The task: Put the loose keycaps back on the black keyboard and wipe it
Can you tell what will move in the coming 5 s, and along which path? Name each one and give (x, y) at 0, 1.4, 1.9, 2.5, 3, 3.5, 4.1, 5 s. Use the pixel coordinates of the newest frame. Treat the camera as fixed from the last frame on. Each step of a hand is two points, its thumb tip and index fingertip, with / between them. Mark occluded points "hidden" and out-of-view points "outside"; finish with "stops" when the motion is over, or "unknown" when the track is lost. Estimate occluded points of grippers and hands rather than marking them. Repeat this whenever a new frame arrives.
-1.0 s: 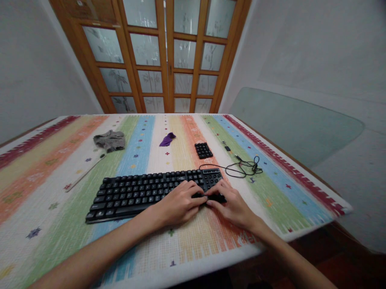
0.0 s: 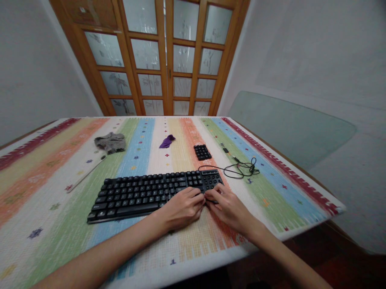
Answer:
wide black keycap: (201, 159) (201, 159) (202, 157) (203, 161) (199, 195) hidden hidden hidden
long black keycap: (209, 157) (209, 156) (210, 156) (213, 160) (215, 156) (216, 190) stops
left hand: (203, 206)/(203, 205) (198, 173)/(202, 171) (201, 159)/(203, 161) (200, 162)/(202, 162) (203, 197)/(209, 198) (204, 198)/(208, 200) (203, 199)/(207, 201) (205, 199)/(205, 202)
right hand: (210, 201)/(205, 202) (211, 159)/(208, 157) (212, 159)/(208, 157) (214, 164)/(211, 160) (212, 162)/(211, 159) (215, 199)/(213, 190) (215, 198)/(212, 188) (210, 162)/(210, 161)

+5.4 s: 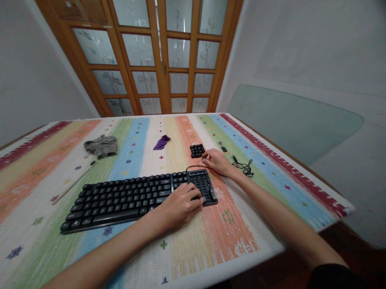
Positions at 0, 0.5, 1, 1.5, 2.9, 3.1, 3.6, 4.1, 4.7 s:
small black keycap: (204, 158) (207, 199) hidden hidden (209, 198) stops
small black keycap: (193, 156) (193, 156) (193, 156) (192, 155) (195, 195) (195, 195) hidden hidden hidden
small black keycap: (197, 156) (197, 156) (197, 156) (197, 156) (197, 155) (198, 155) (198, 166) (202, 193) (202, 193)
left hand: (202, 206)/(203, 206) (202, 210)/(203, 207) (199, 201)/(205, 199) (191, 155)/(192, 153) (197, 195)/(199, 199) (196, 195)/(197, 200) (195, 196)/(197, 203) (189, 197)/(195, 203) (189, 186)/(196, 191)
right hand: (203, 160)/(202, 159) (210, 204)/(206, 201) (211, 202)/(205, 199) (207, 201)/(212, 205) (198, 158)/(196, 158) (198, 157)/(197, 158) (198, 169)/(197, 167) (205, 195)/(205, 200) (203, 198)/(204, 202)

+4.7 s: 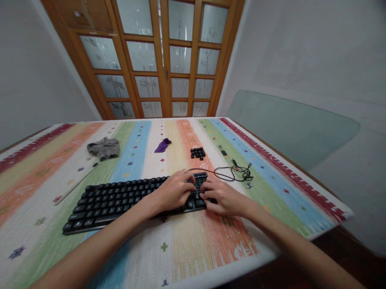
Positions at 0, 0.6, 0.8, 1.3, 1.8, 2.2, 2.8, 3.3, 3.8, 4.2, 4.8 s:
small black keycap: (201, 158) (201, 158) (202, 157) (202, 160) (208, 192) (208, 194) (207, 194) (206, 195) hidden hidden hidden
small black keycap: (193, 157) (192, 155) (193, 156) (196, 161) (197, 189) stops
left hand: (189, 188)/(196, 194) (188, 156)/(192, 156) (190, 158)/(193, 160) (195, 164)/(196, 163) (193, 190)/(200, 196) (193, 190)/(202, 197) (197, 191)/(197, 194) (193, 189)/(195, 191) (189, 158)/(191, 158) (191, 154)/(194, 150) (189, 157)/(191, 156)
right hand: (203, 200)/(204, 204) (202, 167)/(200, 168) (203, 160)/(200, 159) (203, 161)/(201, 160) (208, 197)/(205, 195) (207, 198)/(204, 197) (206, 195)/(204, 194) (208, 193)/(203, 194) (206, 195)/(205, 193) (207, 195)/(207, 193) (207, 192)/(207, 191)

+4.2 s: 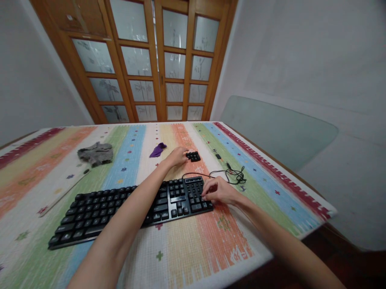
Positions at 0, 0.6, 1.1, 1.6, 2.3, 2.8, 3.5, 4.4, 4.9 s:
small black keycap: (187, 153) (183, 157) (188, 178) (190, 181) (188, 183) stops
left hand: (187, 159)/(189, 155) (185, 162)/(186, 160) (192, 185)/(194, 180) (189, 183)/(192, 182) (186, 186)/(190, 186) stops
right hand: (202, 199)/(202, 197) (203, 196)/(203, 195) (190, 179)/(192, 179) (192, 187)/(190, 184) (190, 189)/(188, 190) stops

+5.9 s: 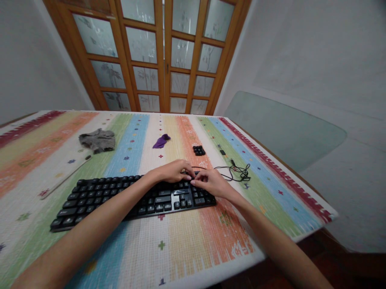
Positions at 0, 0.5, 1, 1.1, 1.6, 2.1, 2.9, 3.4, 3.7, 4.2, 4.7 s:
small black keycap: hidden hidden (195, 147) (195, 147) (195, 147) (194, 146) (195, 141) (195, 173) (193, 174) (194, 174) hidden
right hand: (191, 182)/(194, 185) (190, 184)/(195, 186) (190, 185)/(199, 183) (189, 183)/(199, 182) (198, 150)/(200, 155) (194, 145)/(192, 147) (193, 141)/(192, 139) (196, 176)/(194, 176) (196, 176)/(193, 176) (195, 175)/(193, 173) (211, 148)/(205, 146)

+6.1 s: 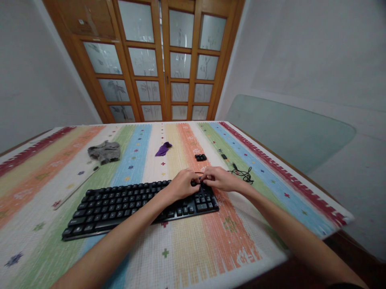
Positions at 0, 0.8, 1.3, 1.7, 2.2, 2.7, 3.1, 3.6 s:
left hand: (198, 186)/(199, 187) (200, 188)/(201, 182) (203, 186)/(205, 186) (203, 186)/(202, 190) (201, 186)/(206, 184) stops
right hand: (205, 182)/(201, 183) (205, 181)/(202, 184) (206, 182)/(206, 183) (210, 182)/(207, 179) (210, 182)/(207, 183) (212, 183)/(205, 180) stops

